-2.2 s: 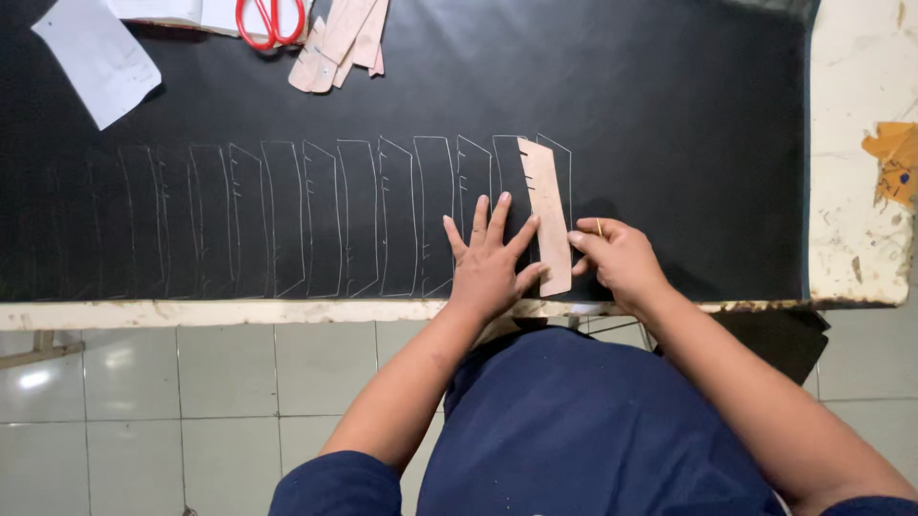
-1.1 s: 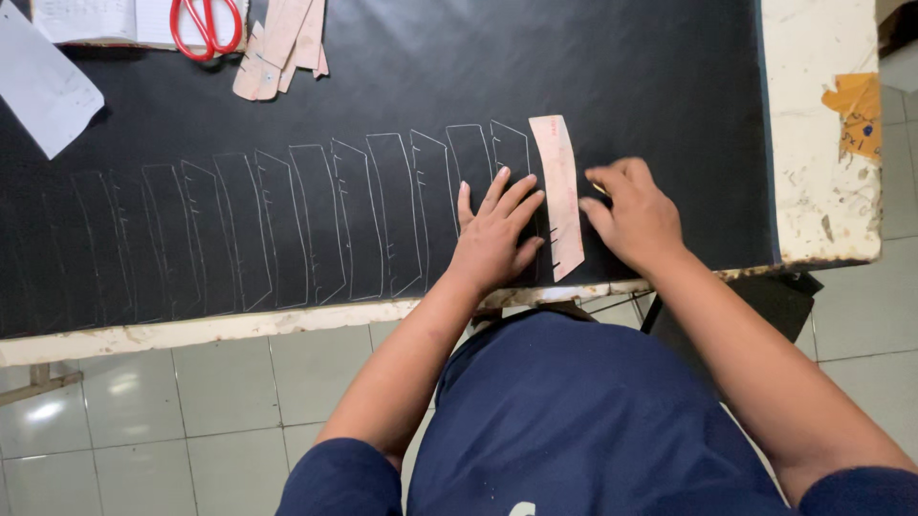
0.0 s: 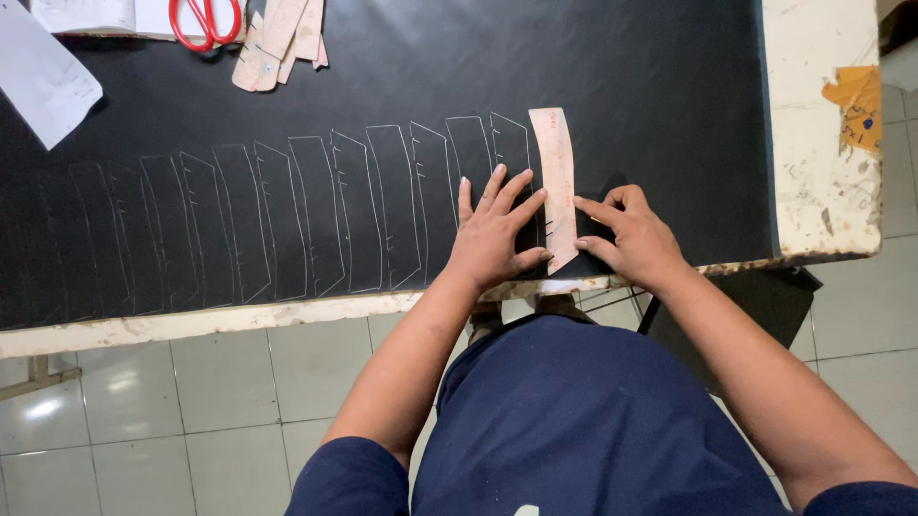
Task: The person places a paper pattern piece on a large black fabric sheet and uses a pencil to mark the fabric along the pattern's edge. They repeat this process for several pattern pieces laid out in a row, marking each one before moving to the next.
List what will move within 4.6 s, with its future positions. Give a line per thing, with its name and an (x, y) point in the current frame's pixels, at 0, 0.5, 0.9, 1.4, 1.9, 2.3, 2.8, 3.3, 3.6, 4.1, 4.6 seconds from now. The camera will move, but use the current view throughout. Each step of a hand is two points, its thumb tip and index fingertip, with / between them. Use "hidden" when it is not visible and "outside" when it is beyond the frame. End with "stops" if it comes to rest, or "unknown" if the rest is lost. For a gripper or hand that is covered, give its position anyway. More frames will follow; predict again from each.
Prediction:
thin yellow marking pencil: hidden hidden hidden (536, 179) (529, 115) (538, 101) (575, 152) (584, 269) (562, 284) (562, 267) (556, 240)
left hand: (546, 260)/(543, 191) (545, 256)/(542, 189) (541, 252)/(553, 221) (554, 245)/(544, 202) (552, 244)/(550, 230) (549, 242)/(552, 223) (542, 259)/(554, 229) (541, 258)/(555, 212) (538, 260)/(550, 210) (532, 231)/(548, 211) (527, 214)/(547, 209)
right hand: (580, 245)/(577, 202) (577, 241)/(577, 199) (574, 205)/(566, 193) (532, 183)/(535, 181) (519, 115)/(523, 109) (531, 94)/(532, 94) (573, 151)/(572, 147) (587, 273)/(587, 266) (559, 290)/(558, 283) (558, 271)/(558, 269) (557, 241)/(559, 236)

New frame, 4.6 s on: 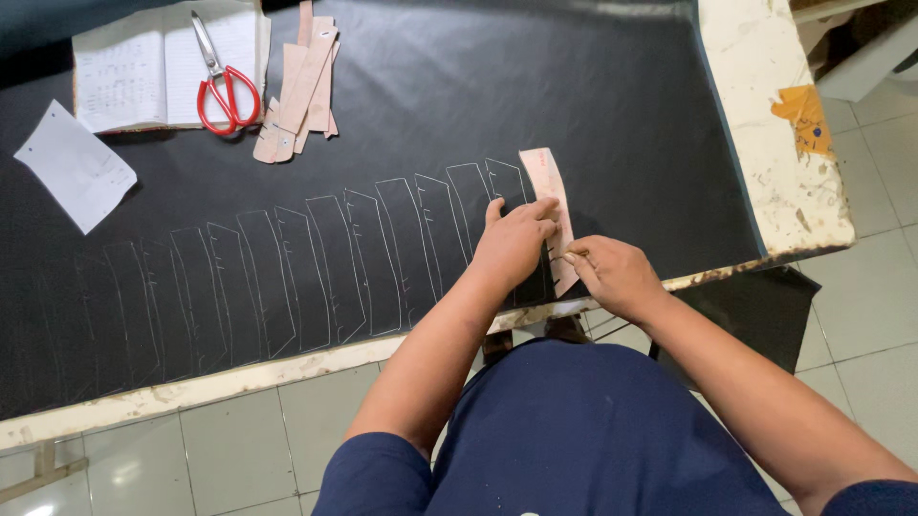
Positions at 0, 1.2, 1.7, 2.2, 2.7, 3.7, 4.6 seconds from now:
pink notched paper pattern piece: (556, 219) (560, 217) (620, 222) (604, 215) stops
thin yellow marking pencil: (568, 257) (598, 248) hidden hidden hidden (634, 250) (624, 190)
left hand: (538, 237)/(555, 231) (551, 241)/(540, 231) (592, 213)/(601, 194) (597, 257)/(587, 205) (595, 259)/(585, 208) (602, 270)/(596, 224) (602, 272)/(603, 263)
right hand: (569, 258)/(570, 253) (603, 238)/(585, 245) (656, 236)/(639, 240) (620, 253)/(627, 236) (618, 256)/(624, 239) (618, 260)/(623, 234) (627, 191)/(622, 188)

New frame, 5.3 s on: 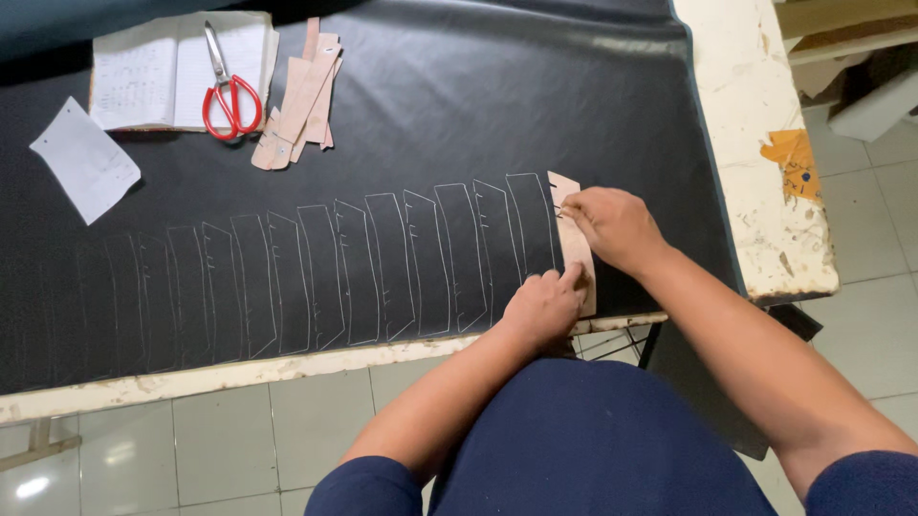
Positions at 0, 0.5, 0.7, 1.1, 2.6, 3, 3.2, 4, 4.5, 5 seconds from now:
pink notched paper pattern piece: (575, 245) (573, 240) (574, 240) (572, 239) (571, 242) (572, 246) (572, 247) (565, 252) (567, 248) (628, 271)
thin yellow marking pencil: (569, 208) (572, 201) (567, 193) (560, 180) (602, 281) (609, 323) (591, 332) (610, 279) (616, 303) (677, 283)
left hand: (576, 301)/(573, 291) (567, 296)/(575, 283) (569, 296)/(576, 281) (570, 301)/(576, 280) (562, 302)/(572, 278) (566, 304)/(579, 267) (562, 302)/(576, 269) (535, 275)/(570, 261) (565, 280)/(547, 257) (597, 246)/(610, 226)
right hand: (567, 211)/(569, 206) (567, 203)/(565, 200) (562, 196)/(563, 195) (551, 182)/(555, 179) (606, 287)/(606, 282) (604, 327)/(605, 320) (581, 335)/(581, 327) (602, 277)/(597, 278) (606, 292)/(590, 283) (658, 293)/(648, 293)

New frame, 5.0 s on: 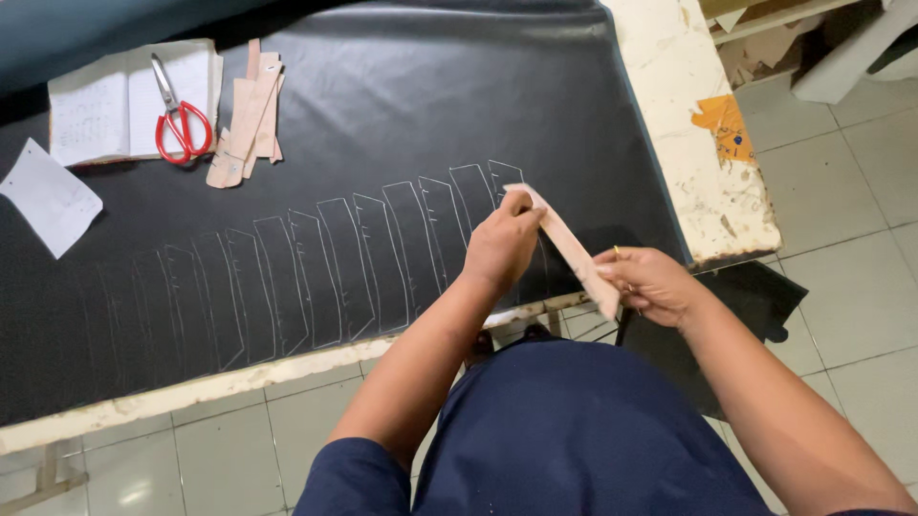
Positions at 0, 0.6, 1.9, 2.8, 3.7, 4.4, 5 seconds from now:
pink notched paper pattern piece: (568, 247) (562, 218) (562, 217) (554, 206) stops
thin yellow marking pencil: (617, 254) (595, 247) hidden (553, 220) (518, 140) (552, 137) (600, 267)
left hand: (534, 225)/(544, 204) (561, 276)/(549, 222) (558, 275)/(560, 239) (563, 278)/(558, 242) (553, 270)/(557, 256) (553, 267)/(553, 255) (554, 275)/(558, 238)
right hand: (600, 265)/(592, 267) (583, 264)/(580, 232) (584, 275)/(581, 234) (551, 220)/(554, 220) (509, 135)/(512, 134) (546, 136)/(548, 137) (594, 269)/(593, 264)

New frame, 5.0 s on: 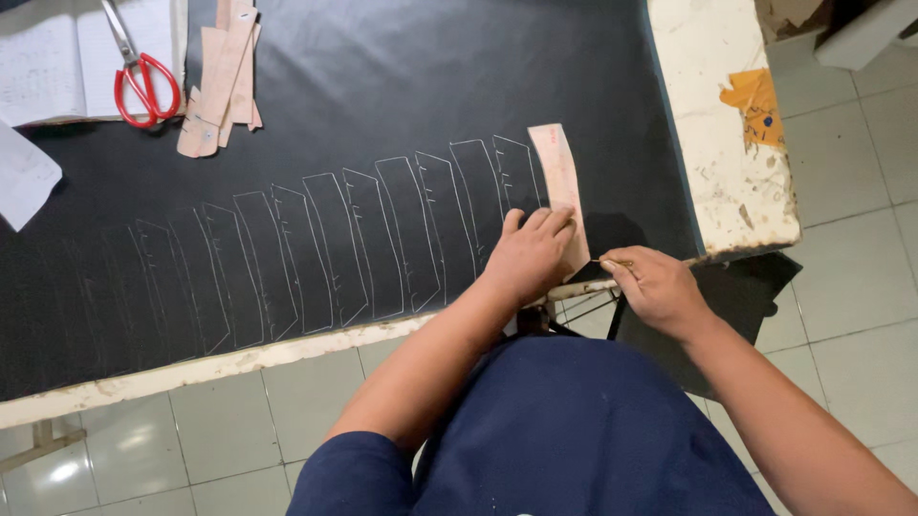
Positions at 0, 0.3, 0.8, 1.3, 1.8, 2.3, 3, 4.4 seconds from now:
pink notched paper pattern piece: (564, 198) (565, 198) (566, 201) (563, 200) (561, 199) (571, 199) (617, 206) (614, 201)
thin yellow marking pencil: (614, 262) (592, 283) (587, 272) (580, 243) (591, 234) (616, 248) (656, 225) (651, 228)
left hand: (564, 268)/(570, 227) (564, 271)/(572, 228) (556, 239)/(571, 232) (548, 228)/(565, 225) (541, 228)/(563, 226) (565, 232)/(548, 218) (595, 268)/(595, 211) (606, 291)/(599, 215)
right hand: (608, 266)/(606, 258) (590, 286)/(586, 279) (582, 275)/(577, 271) (577, 248)/(577, 242) (584, 236)/(582, 236) (609, 253)/(591, 249) (631, 235)/(637, 219) (632, 251)/(632, 216)

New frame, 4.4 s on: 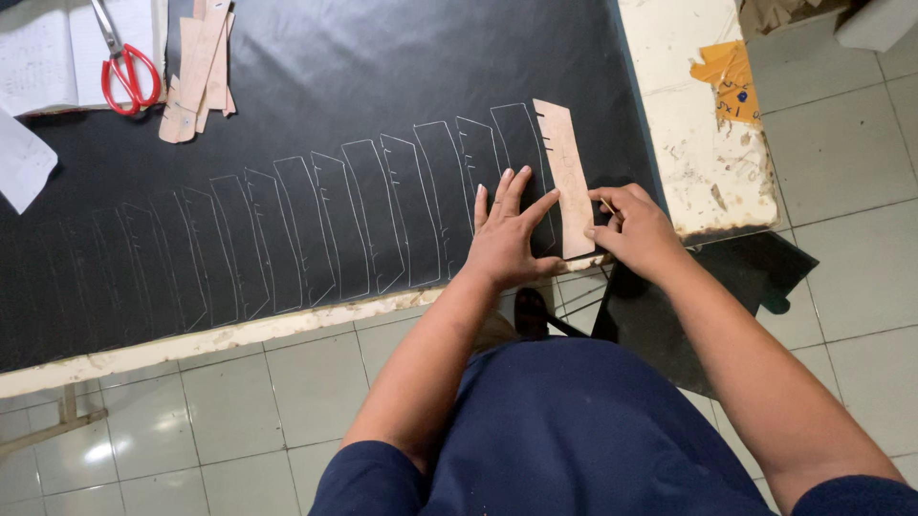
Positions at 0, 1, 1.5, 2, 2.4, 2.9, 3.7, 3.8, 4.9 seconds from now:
thin yellow marking pencil: (610, 208) (607, 207) (582, 178) (554, 146) (554, 134) (550, 106) (548, 87) (551, 88) (614, 259)
left hand: (561, 271)/(555, 193) (564, 257)/(556, 191) (577, 252)/(569, 207) (576, 244)/(575, 216) (573, 241)/(573, 221) (570, 240)/(573, 220) (564, 241)/(572, 222) (564, 240)/(573, 221) (555, 226)/(580, 210)
right hand: (591, 231)/(592, 196) (590, 230)/(591, 197) (578, 168)/(577, 164) (551, 148)/(554, 145) (550, 129)/(553, 129) (547, 110)/(548, 106) (545, 89)/(547, 86) (550, 89)/(551, 87) (609, 259)/(606, 253)

